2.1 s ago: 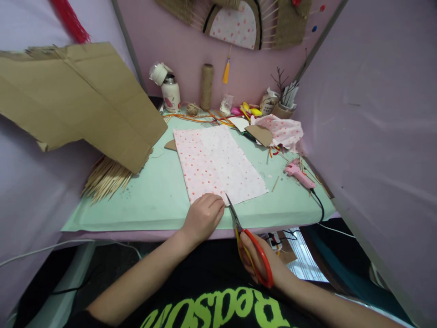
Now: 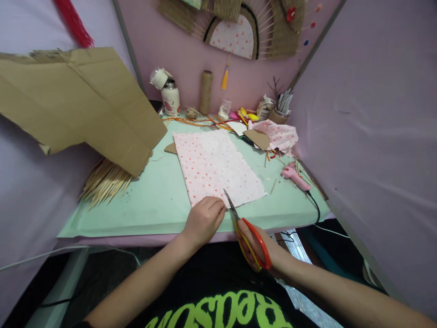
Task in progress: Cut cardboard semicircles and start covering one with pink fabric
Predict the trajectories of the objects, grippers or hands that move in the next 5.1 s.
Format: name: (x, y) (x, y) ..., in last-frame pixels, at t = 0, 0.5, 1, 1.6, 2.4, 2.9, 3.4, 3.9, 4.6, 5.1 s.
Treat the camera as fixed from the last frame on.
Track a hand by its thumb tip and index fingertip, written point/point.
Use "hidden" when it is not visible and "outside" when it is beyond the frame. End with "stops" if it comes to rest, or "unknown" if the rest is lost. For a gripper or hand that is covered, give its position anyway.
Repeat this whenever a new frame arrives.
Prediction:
red and yellow scissors: (241, 227) (241, 225) (239, 219) (239, 218) (237, 216) (236, 212) (236, 212) (235, 209) (234, 205) (233, 202)
right hand: (235, 218)/(241, 239) (234, 216)/(241, 236) (232, 211)/(239, 232) (234, 207)/(239, 230) (232, 208)/(239, 227) (231, 204)/(235, 222) (230, 203)/(235, 222) (229, 199)/(234, 218) (228, 194)/(233, 214) (225, 192)/(231, 211)

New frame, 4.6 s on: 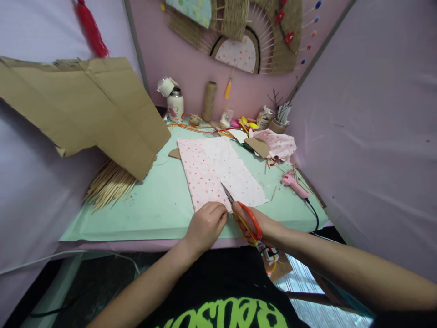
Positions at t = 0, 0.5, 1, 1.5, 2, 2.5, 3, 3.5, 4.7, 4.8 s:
red and yellow scissors: (238, 210) (237, 208) (236, 205) (236, 202) (234, 199) (235, 197) (234, 198) (234, 196) (232, 191) (231, 191)
right hand: (232, 199)/(236, 219) (229, 197)/(235, 216) (228, 195)/(236, 216) (228, 194)/(234, 212) (228, 187)/(235, 208) (228, 186)/(235, 208) (228, 187)/(236, 210) (228, 185)/(235, 206) (223, 183)/(235, 201) (224, 180)/(234, 199)

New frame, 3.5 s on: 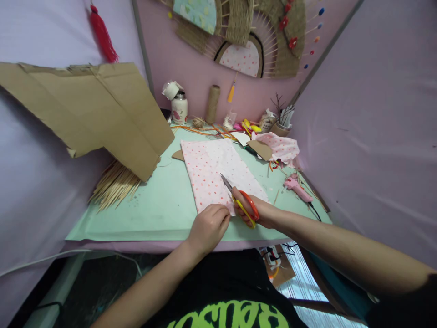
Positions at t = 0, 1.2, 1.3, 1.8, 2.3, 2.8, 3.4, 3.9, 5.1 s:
red and yellow scissors: (238, 199) (235, 194) (235, 193) (234, 192) (233, 190) (232, 188) (231, 186) (230, 183) (228, 179)
right hand: (232, 187)/(239, 209) (227, 185)/(239, 203) (227, 183)/(237, 202) (225, 181)/(234, 199) (224, 180)/(233, 200) (222, 177)/(231, 196) (224, 178)/(233, 196) (222, 175)/(229, 193) (219, 170)/(227, 189)

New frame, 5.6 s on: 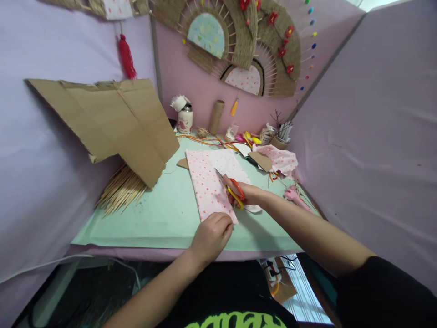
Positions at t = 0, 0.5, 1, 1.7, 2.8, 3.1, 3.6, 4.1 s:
red and yellow scissors: (229, 186) (229, 185) (228, 182) (228, 183) (224, 179) (225, 178) (224, 175) (223, 175)
right hand: (223, 176)/(227, 194) (219, 176)/(226, 192) (221, 177)/(226, 189) (221, 175)/(226, 191) (215, 169)/(223, 186) (218, 168)/(224, 184) (216, 167)/(221, 180) (215, 165)/(221, 179)

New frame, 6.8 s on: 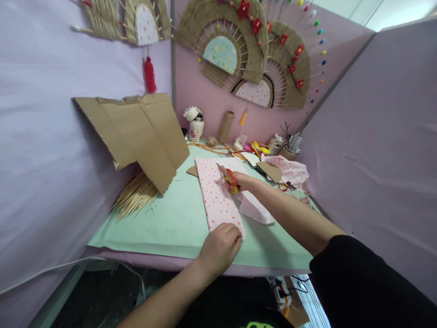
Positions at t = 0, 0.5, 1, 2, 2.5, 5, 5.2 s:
red and yellow scissors: (229, 179) (227, 173) (225, 173) (224, 168) (293, 174) (296, 189) (340, 193)
left hand: (239, 235)/(242, 240) (239, 236)/(242, 240) (238, 235)/(241, 240) (237, 236)/(241, 239) (240, 236)/(243, 239) (217, 149)/(215, 148) (221, 154)/(221, 148)
right hand: (219, 166)/(227, 181) (217, 162)/(224, 176) (217, 161)/(223, 175) (216, 158)/(222, 171) (256, 173)/(263, 182) (262, 192)/(265, 191) (261, 177)/(262, 174)

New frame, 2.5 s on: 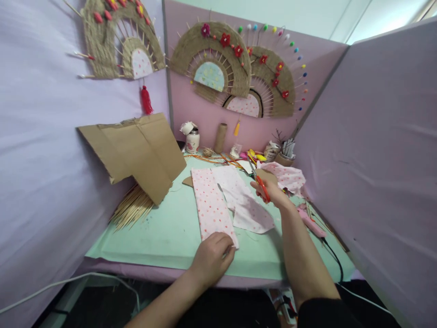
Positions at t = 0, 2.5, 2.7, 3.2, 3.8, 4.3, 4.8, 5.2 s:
red and yellow scissors: (258, 182) (277, 196) (304, 198) stops
folded pink dotted fabric: (211, 206) (211, 204) (215, 206) (220, 208) (221, 208) (223, 205) stops
left hand: (232, 245)/(235, 249) (210, 160)/(209, 159) (212, 165)/(213, 159) (214, 170)/(220, 161) (218, 170)/(221, 161) (220, 157)/(212, 147) stops
right hand: (248, 182)/(256, 190) (258, 200)/(262, 198) (254, 185)/(256, 182) (233, 165)/(234, 169) (236, 160)/(237, 164) (236, 151)/(240, 150) (230, 154)/(236, 149) (233, 151)/(238, 149)

